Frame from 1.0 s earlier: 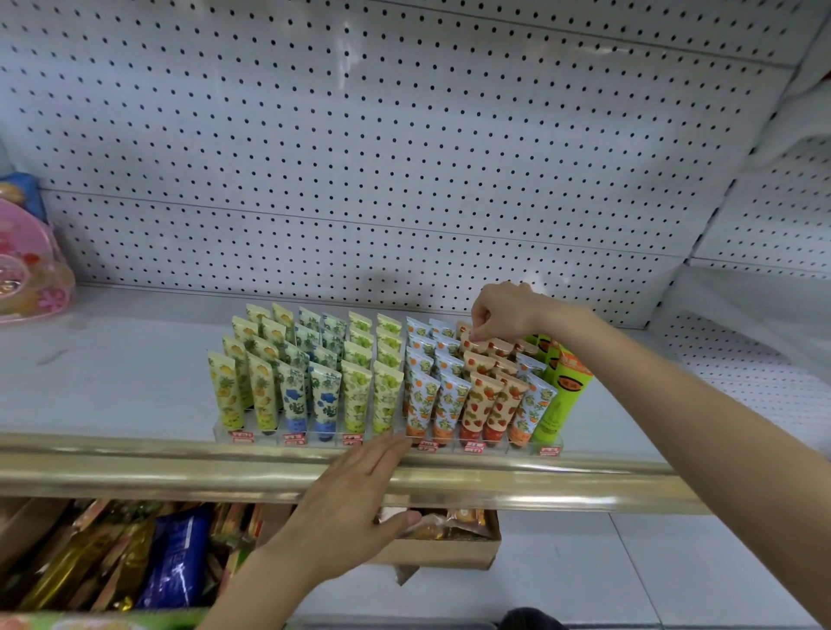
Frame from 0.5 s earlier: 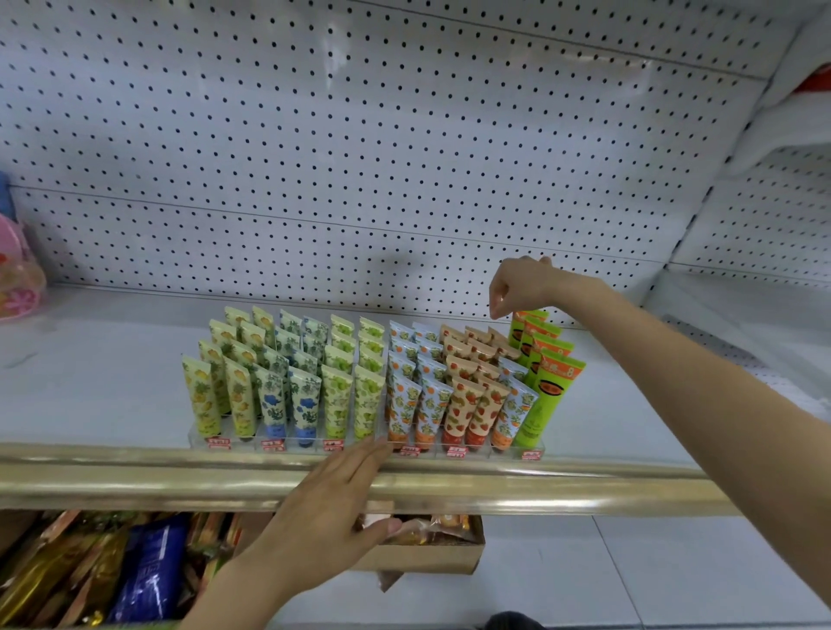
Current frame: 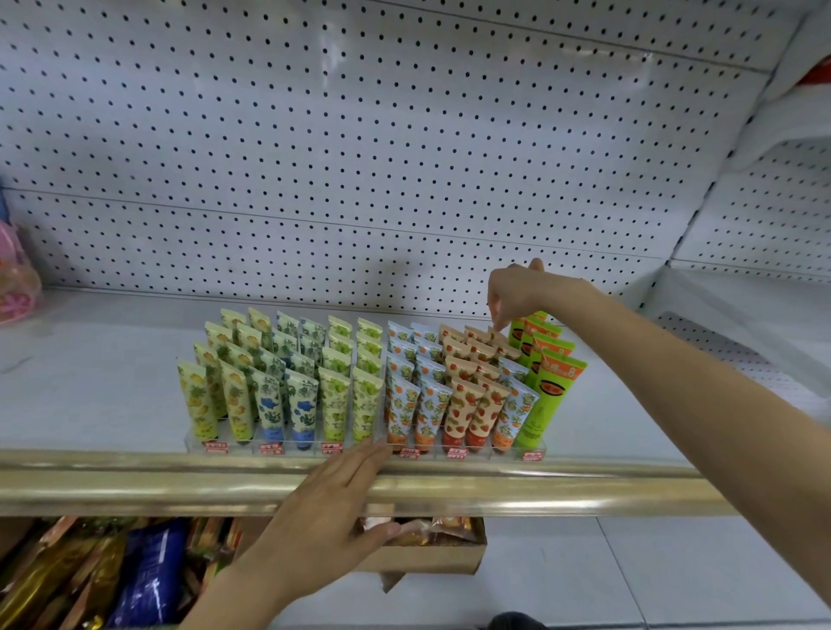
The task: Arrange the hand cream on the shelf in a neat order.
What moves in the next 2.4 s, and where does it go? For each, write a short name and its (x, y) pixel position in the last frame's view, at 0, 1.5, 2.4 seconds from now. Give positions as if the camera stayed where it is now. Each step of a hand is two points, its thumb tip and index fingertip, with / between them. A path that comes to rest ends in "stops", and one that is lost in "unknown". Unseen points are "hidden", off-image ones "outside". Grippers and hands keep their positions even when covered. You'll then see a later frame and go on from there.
right hand: (492, 329)/(499, 322) (513, 363)/(522, 361) (517, 374)/(530, 378)

